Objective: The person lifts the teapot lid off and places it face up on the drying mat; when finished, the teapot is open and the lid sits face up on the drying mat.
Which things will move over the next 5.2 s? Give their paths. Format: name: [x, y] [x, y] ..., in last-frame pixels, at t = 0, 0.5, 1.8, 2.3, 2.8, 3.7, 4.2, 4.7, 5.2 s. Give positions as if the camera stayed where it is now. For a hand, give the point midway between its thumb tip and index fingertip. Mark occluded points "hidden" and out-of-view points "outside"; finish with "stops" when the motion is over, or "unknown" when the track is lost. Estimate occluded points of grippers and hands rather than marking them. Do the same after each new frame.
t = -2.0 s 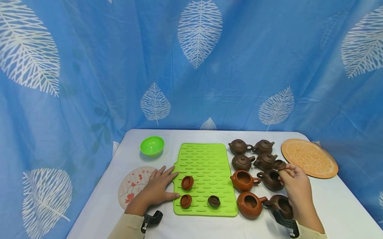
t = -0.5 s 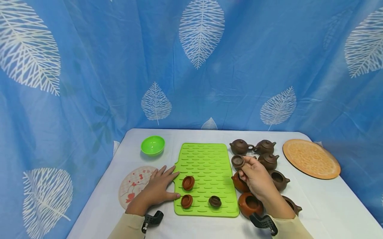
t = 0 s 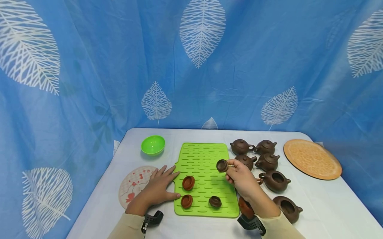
dark brown teapot lid: [222, 165] [214, 174] [212, 182] stops
right hand: [225, 166] [219, 175] [218, 182] [220, 181] [226, 167] [247, 158] [246, 161] [247, 160] [252, 157]

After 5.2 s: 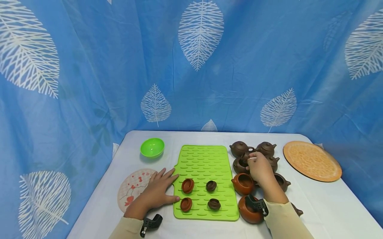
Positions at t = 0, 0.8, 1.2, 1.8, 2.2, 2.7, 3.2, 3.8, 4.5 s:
dark brown teapot lid: [245, 158] [243, 151] [237, 151] [217, 153] [202, 158] [193, 158] [189, 164] [188, 168] [190, 167]
right hand: [252, 159] [246, 151] [239, 152] [220, 153] [204, 158] [194, 159] [191, 165] [191, 168] [197, 167]

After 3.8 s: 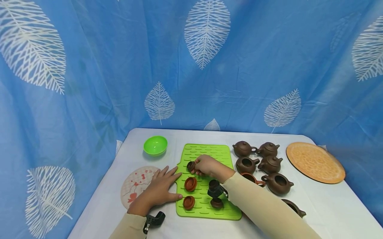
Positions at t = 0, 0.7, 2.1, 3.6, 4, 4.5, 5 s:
right hand: [194, 167] [200, 166] [254, 151] [277, 159] [279, 156] [282, 154] [283, 155]

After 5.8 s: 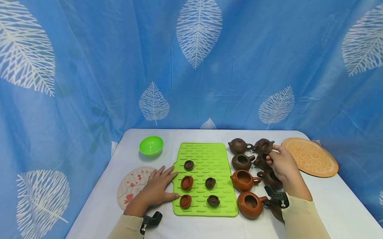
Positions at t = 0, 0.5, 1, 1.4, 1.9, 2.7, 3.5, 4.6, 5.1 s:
dark brown teapot lid: [267, 149] [256, 147] [245, 148] [234, 147] [218, 149] [208, 163] stops
right hand: [271, 148] [258, 148] [248, 149] [236, 148] [223, 149] [213, 163] [215, 162] [222, 145] [238, 136]

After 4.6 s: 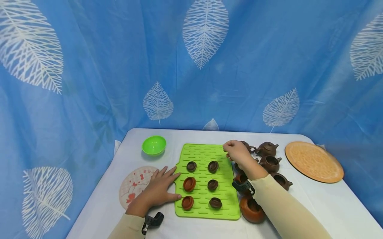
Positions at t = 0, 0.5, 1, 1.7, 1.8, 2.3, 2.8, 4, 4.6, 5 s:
dark brown teapot lid: [241, 144] [241, 144] [241, 144] [241, 144] [241, 143] [244, 136] [244, 135] [227, 136] [208, 141] [200, 143]
right hand: [225, 146] [242, 138] [244, 142] [245, 142] [245, 142] [249, 138] [246, 136] [229, 137] [211, 142] [202, 145]

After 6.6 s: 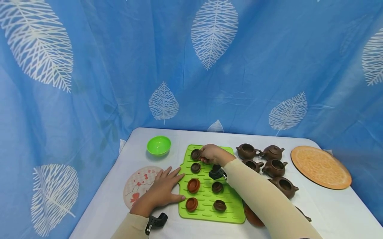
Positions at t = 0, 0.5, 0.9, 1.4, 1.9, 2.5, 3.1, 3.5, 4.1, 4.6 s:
dark brown teapot lid: [274, 149] [274, 149] [274, 149] [274, 149] hidden hidden [273, 148] [274, 146] [274, 138] [274, 138]
right hand: [201, 156] [207, 149] [219, 143] [236, 138] [260, 137] [274, 144] [279, 148] [279, 145] [280, 138] [281, 140]

